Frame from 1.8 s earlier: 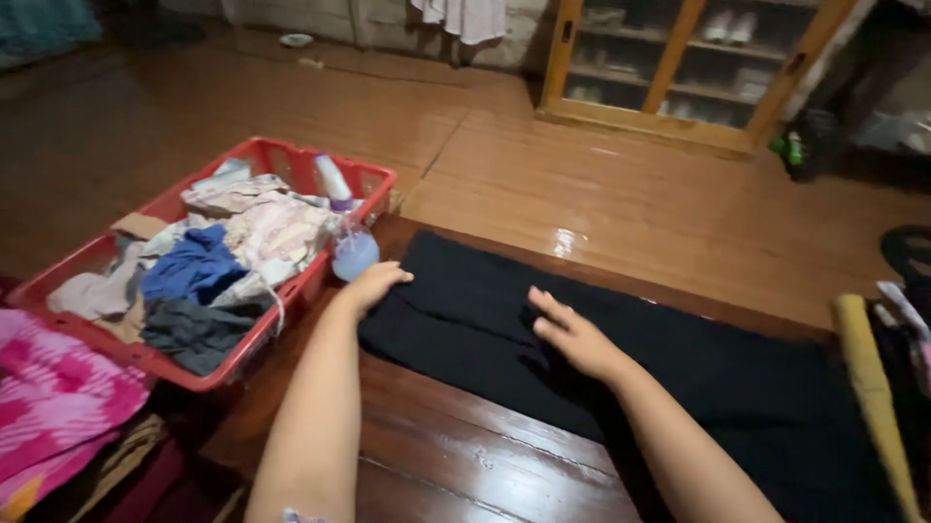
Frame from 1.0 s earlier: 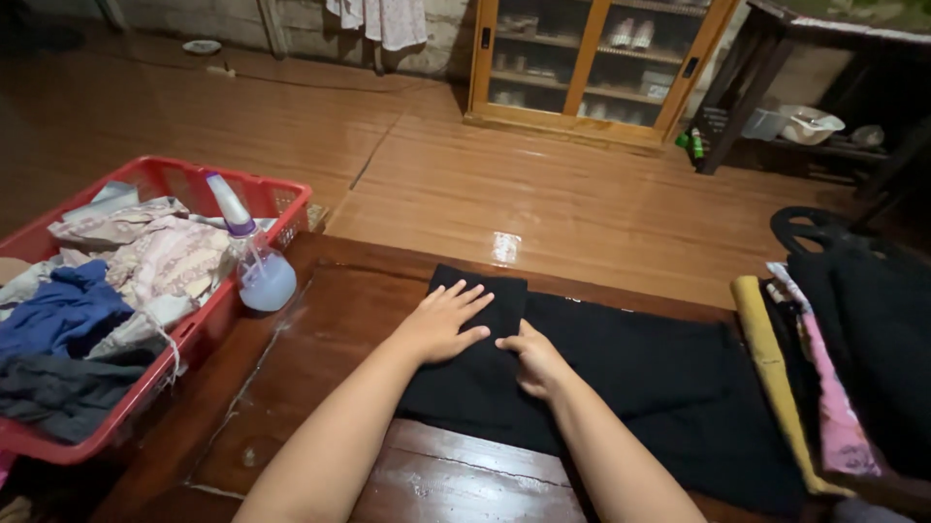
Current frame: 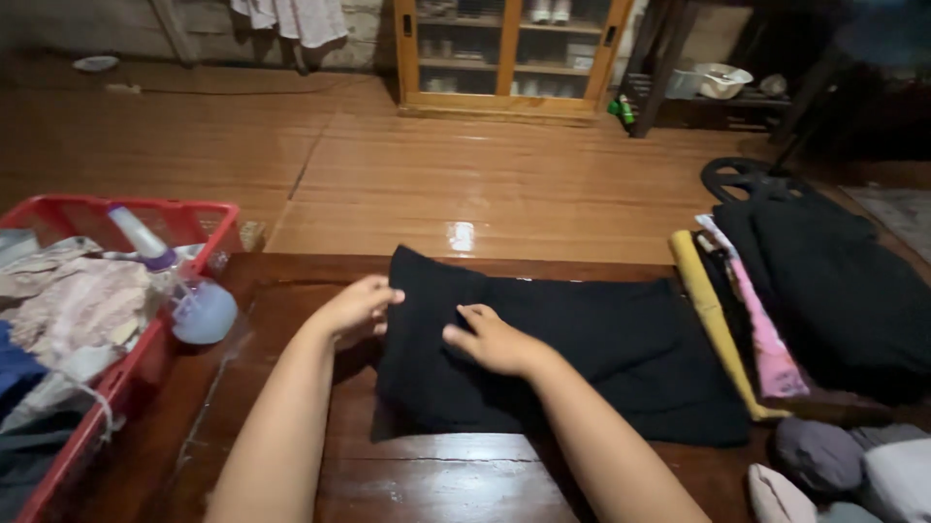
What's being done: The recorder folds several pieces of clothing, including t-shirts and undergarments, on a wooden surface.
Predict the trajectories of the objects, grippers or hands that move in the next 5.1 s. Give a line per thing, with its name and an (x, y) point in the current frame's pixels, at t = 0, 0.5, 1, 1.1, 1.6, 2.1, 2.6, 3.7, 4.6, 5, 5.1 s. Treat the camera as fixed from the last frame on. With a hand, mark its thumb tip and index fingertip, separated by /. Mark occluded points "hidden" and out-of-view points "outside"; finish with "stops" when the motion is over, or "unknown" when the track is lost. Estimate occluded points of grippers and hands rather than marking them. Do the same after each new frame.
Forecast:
black t-shirt: (560, 352) (583, 343) (574, 343) (563, 342) (565, 344) (557, 348) (541, 344) (515, 335) (523, 321) (538, 320) (557, 320)
left hand: (404, 301)/(402, 302) (494, 276)/(500, 255) (503, 318)/(497, 324) (493, 310)/(490, 317) (513, 304)/(509, 281) (530, 315)/(500, 289) (520, 318)/(517, 321) (437, 298)/(421, 295) (451, 318)/(451, 268) (483, 309)/(492, 267) (539, 311)/(540, 278)
right hand: (453, 334)/(463, 309) (561, 305)/(550, 297) (560, 295)/(552, 293) (554, 297)/(560, 279) (610, 274)/(563, 279) (589, 275)/(558, 282) (580, 303)/(560, 304) (587, 285)/(584, 300) (591, 310)/(587, 273) (608, 295)/(611, 280) (605, 297)/(610, 280)

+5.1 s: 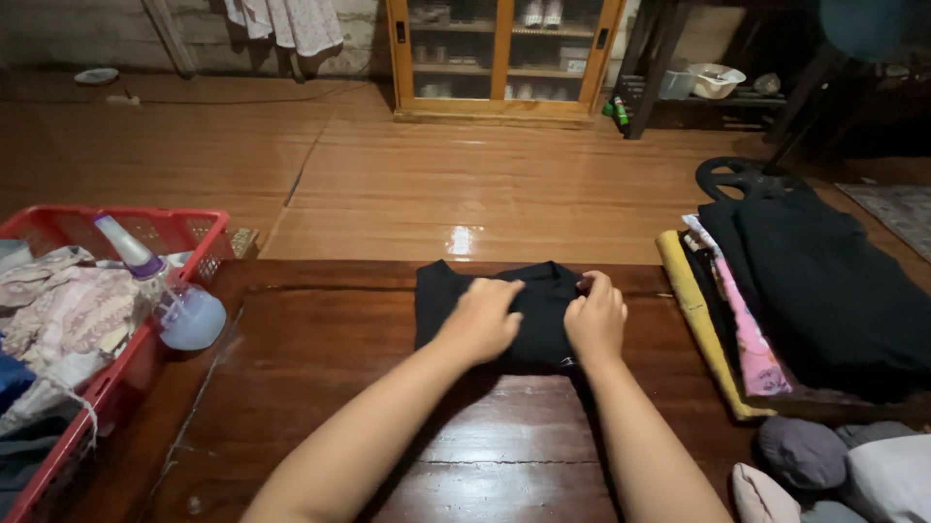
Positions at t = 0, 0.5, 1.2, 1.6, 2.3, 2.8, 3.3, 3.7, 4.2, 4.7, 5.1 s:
black t-shirt: (527, 320) (536, 317) (498, 327) (482, 331) (891, 233) (837, 272) (847, 242) stops
blue underwear: (10, 382) (10, 382) (10, 382) (10, 382) (10, 382) (10, 382) (10, 382) (10, 382) outside (18, 293) (486, 269)
left hand: (513, 310)/(514, 277) (558, 266)/(548, 273) (439, 332)/(413, 333) (394, 306)/(380, 303) (786, 192)/(731, 194) (795, 243)/(737, 237) (473, 285)/(463, 264) (407, 341)/(396, 303) (0, 395)/outside outside (430, 169)/(442, 154)
right hand: (582, 296)/(586, 278) (566, 303)/(571, 273) (541, 295)/(544, 252) (501, 295)/(529, 287) (903, 181)/(864, 201) (854, 263)/(846, 273) (800, 213)/(821, 185) (435, 289)/(427, 256) (374, 327)/(366, 287) (392, 330)/(380, 307) (494, 233)/(481, 214)

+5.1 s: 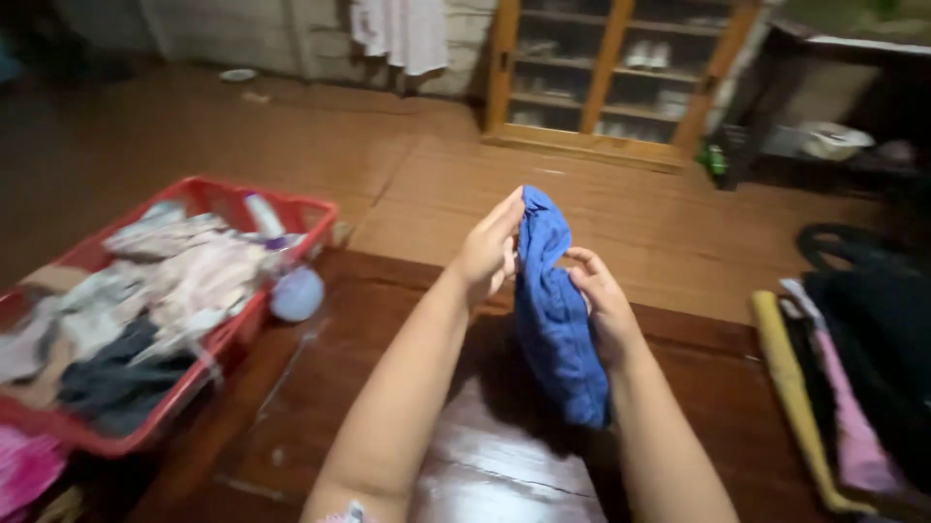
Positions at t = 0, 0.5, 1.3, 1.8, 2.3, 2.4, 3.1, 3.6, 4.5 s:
blue underwear: (556, 312) (591, 306) (594, 316) (591, 307) (624, 380) (631, 373) (619, 345) (597, 351) (616, 287)
left hand: (518, 206)/(533, 193) (595, 313)/(592, 281) (543, 315)/(540, 317) (499, 265)/(502, 258) (529, 376)/(522, 357) (527, 382)/(526, 360) (545, 265)/(544, 286) (517, 289)/(485, 293) (483, 274)/(497, 268)
right hand: (570, 277)/(560, 256) (587, 297)/(614, 258) (643, 319)/(631, 335) (677, 337)/(678, 318) (724, 412)/(700, 402) (721, 405)/(703, 398) (744, 272)/(731, 282) (748, 315)/(745, 323) (767, 332)/(761, 317)

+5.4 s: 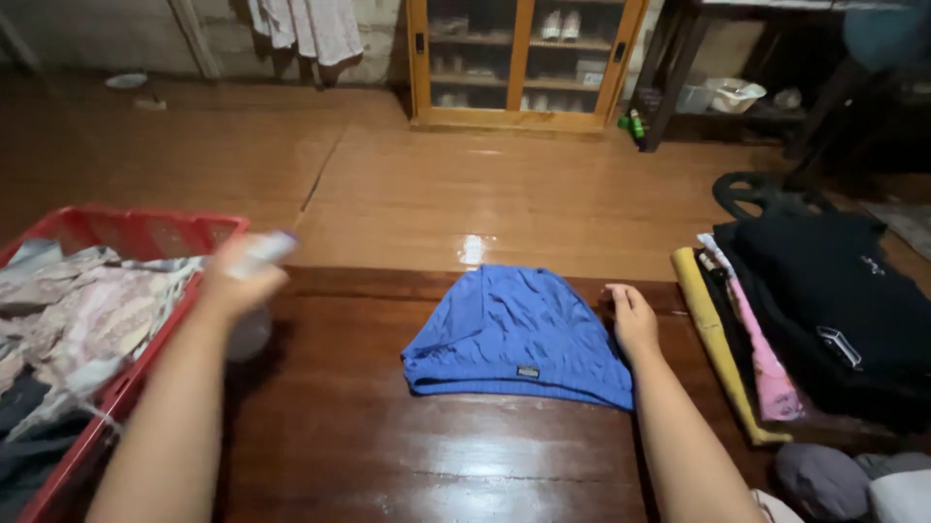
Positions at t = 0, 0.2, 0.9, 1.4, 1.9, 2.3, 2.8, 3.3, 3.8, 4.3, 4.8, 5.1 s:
blue underwear: (516, 337) (516, 337) (516, 337) (519, 336) (505, 362) (502, 345) (507, 359) (511, 344) (492, 352) (486, 445) (544, 414) (519, 394)
clear spray bottle with purple collar: (250, 305) (342, 362) (450, 319) (382, 344) (365, 335) (375, 360) (409, 356) (355, 319) (210, 314) stops
left hand: (281, 281)/(275, 254) (406, 346)/(427, 331) (556, 310)/(528, 325) (474, 309)/(460, 322) (424, 287)/(433, 299) (461, 325)/(458, 337) (475, 306)/(461, 323) (397, 276)/(369, 264) (225, 277)/(96, 247) (484, 361)/(475, 350) (415, 325)/(434, 314) (433, 306)/(442, 300)
right hand: (617, 289)/(605, 290) (621, 290)/(610, 290) (631, 290)/(615, 292) (504, 398)/(488, 335) (522, 301)/(501, 311) (523, 331)/(503, 318) (546, 329)/(523, 309) (552, 307)/(538, 304) (535, 307)/(509, 313) (544, 373)/(515, 357) (688, 364)/(670, 349) (621, 323)/(619, 323)

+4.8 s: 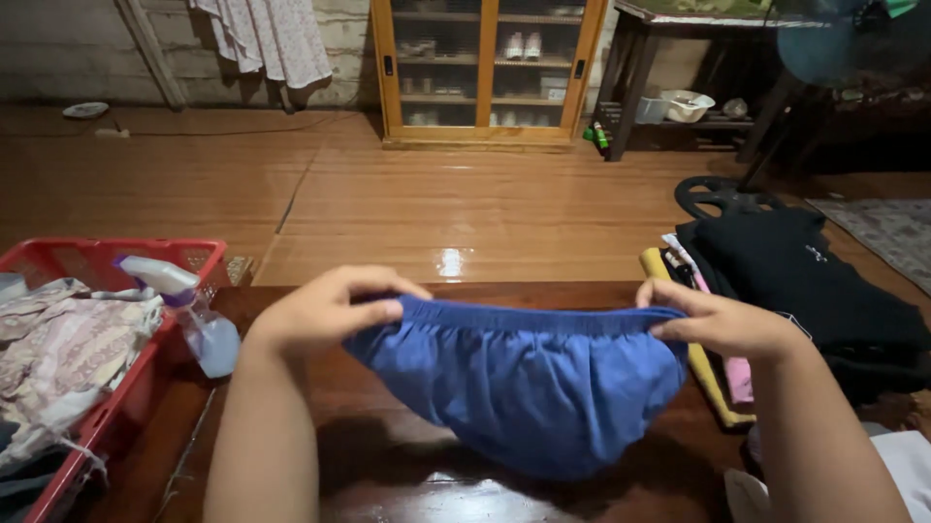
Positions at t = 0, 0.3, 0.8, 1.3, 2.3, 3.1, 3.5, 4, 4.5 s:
blue underwear: (527, 381) (504, 379) (504, 365) (501, 353) (497, 324) (494, 321) (491, 311) (496, 308) (486, 317)
left hand: (402, 313)/(419, 304) (417, 305)/(424, 299) (409, 378)/(417, 363) (461, 359)/(463, 327) (422, 313)/(411, 304) (480, 307)/(475, 313) (467, 309)/(447, 309) (496, 322)/(495, 311) (483, 299)/(479, 305)
right hand: (654, 335)/(637, 323) (594, 308)/(592, 308) (621, 368)/(602, 349) (556, 359)/(540, 327) (580, 315)/(593, 302) (503, 301)/(508, 298) (477, 330)/(483, 311) (523, 309)/(533, 299) (502, 315)/(492, 303)

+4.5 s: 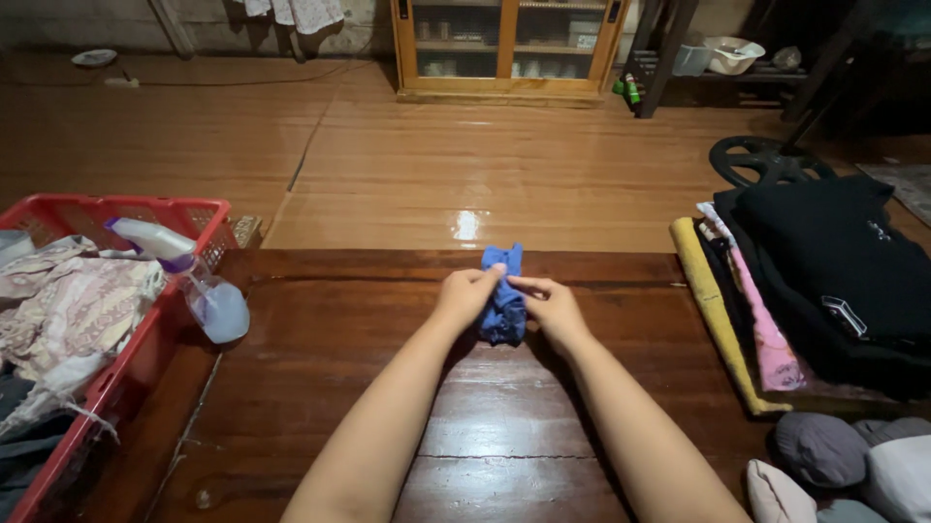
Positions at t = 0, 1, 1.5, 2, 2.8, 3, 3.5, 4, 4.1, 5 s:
blue underwear: (503, 298) (516, 304) (524, 291) (514, 296) (518, 271) (522, 273) (508, 274) (522, 273) (523, 275) (519, 293)
left hand: (500, 277)/(495, 283) (503, 287)/(515, 270) (515, 303)/(536, 280) (515, 308)/(509, 259) (535, 299)/(510, 268) (530, 296)/(513, 272) (522, 292)/(506, 272) (522, 291)/(516, 274) (519, 289)/(517, 275) (511, 277)/(505, 268)
right hand: (520, 295)/(510, 282) (515, 299)/(521, 276) (543, 276)/(519, 278) (519, 300)/(530, 277) (544, 289)/(537, 250) (540, 287)/(540, 248) (537, 271)/(531, 264) (531, 286)/(540, 252) (532, 286)/(537, 255) (527, 296)/(520, 281)

